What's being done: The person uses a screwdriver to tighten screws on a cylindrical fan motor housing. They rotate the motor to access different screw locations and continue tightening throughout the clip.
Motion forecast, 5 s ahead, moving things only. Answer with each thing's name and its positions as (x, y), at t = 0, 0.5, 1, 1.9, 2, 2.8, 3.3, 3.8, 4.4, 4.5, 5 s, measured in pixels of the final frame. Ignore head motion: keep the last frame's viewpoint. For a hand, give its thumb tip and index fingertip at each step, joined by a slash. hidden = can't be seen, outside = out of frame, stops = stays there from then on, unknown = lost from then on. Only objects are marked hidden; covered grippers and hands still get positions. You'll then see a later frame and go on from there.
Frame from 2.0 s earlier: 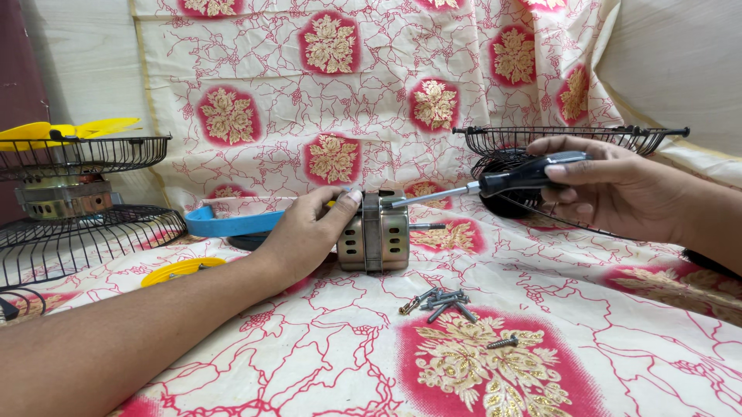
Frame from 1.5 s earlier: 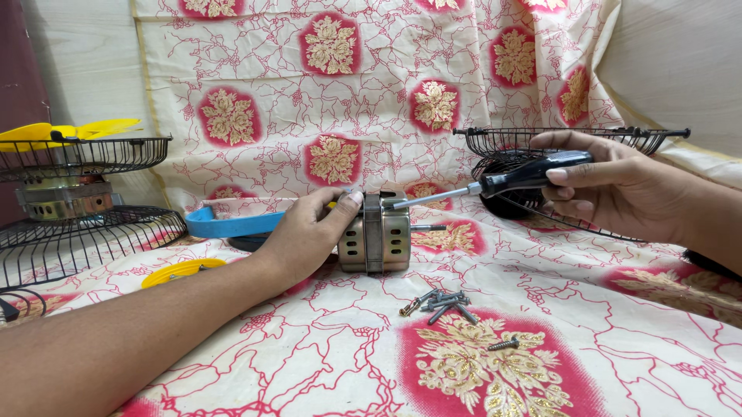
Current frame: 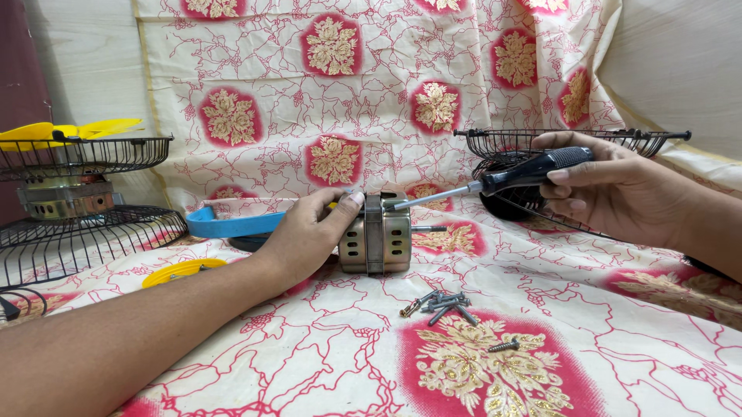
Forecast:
left hand: (355, 199)/(360, 208) (357, 197)/(360, 205) (357, 198)/(360, 205) (356, 200)/(361, 206) (356, 200)/(361, 206) (357, 199)/(359, 205) (359, 196)/(362, 205) (359, 197)/(362, 207) (356, 207)/(348, 208) (353, 220)/(348, 212) (354, 212)/(351, 203)
right hand: (567, 167)/(540, 154) (569, 161)/(547, 164) (569, 163)/(544, 172) (567, 165)/(542, 165) (559, 162)/(532, 172) (558, 177)/(537, 171) (563, 167)/(541, 169) (552, 168)/(531, 175) (544, 168)/(533, 180) stops

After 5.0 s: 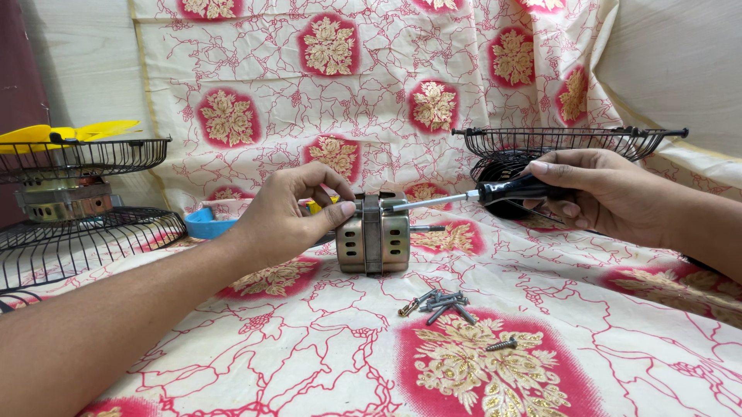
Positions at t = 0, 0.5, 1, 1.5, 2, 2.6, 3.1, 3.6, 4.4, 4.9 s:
black-handled screwdriver: (488, 192) (488, 192) (488, 192) (487, 193) (487, 194) (488, 193) (488, 192) (488, 193) (498, 189) (617, 204)
small metal nut: (355, 210) (353, 211) (350, 208) (348, 211) (346, 211) (348, 210) (338, 249) (327, 288) stops
left hand: (351, 211)/(348, 202) (349, 215)/(348, 208) (347, 211)/(345, 199) (346, 202)/(343, 201) (345, 198)/(343, 200) (350, 222)/(344, 207) (348, 198)/(345, 200) (350, 215)/(344, 208) (352, 224)/(356, 213) (353, 227)/(356, 215)
right hand: (541, 164)/(530, 176) (540, 166)/(528, 174) (541, 167)/(528, 177) (538, 168)/(525, 179) (538, 168)/(525, 178) (540, 167)/(528, 177) (540, 167)/(528, 177) (539, 168)/(527, 178) (553, 158)/(545, 164) (541, 121)/(538, 127)

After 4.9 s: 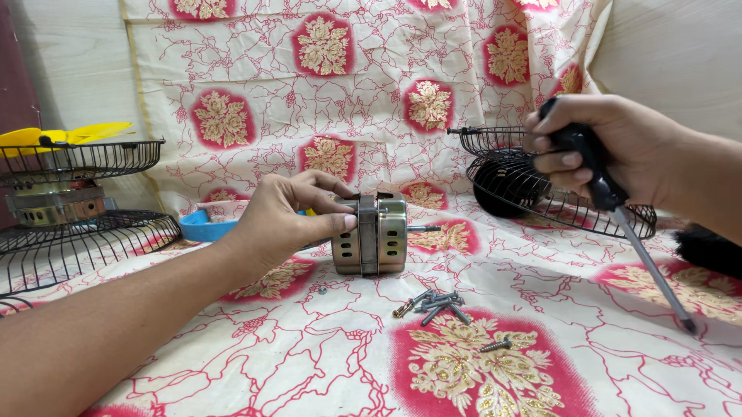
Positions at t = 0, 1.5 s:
black-handled screwdriver: (611, 203) (568, 231)
long motor housing bolt: (388, 212) (450, 210)
left hand: (349, 228)/(352, 216) (421, 211)/(365, 220)
right hand: (535, 121)/(532, 127) (459, 212)/(476, 223)

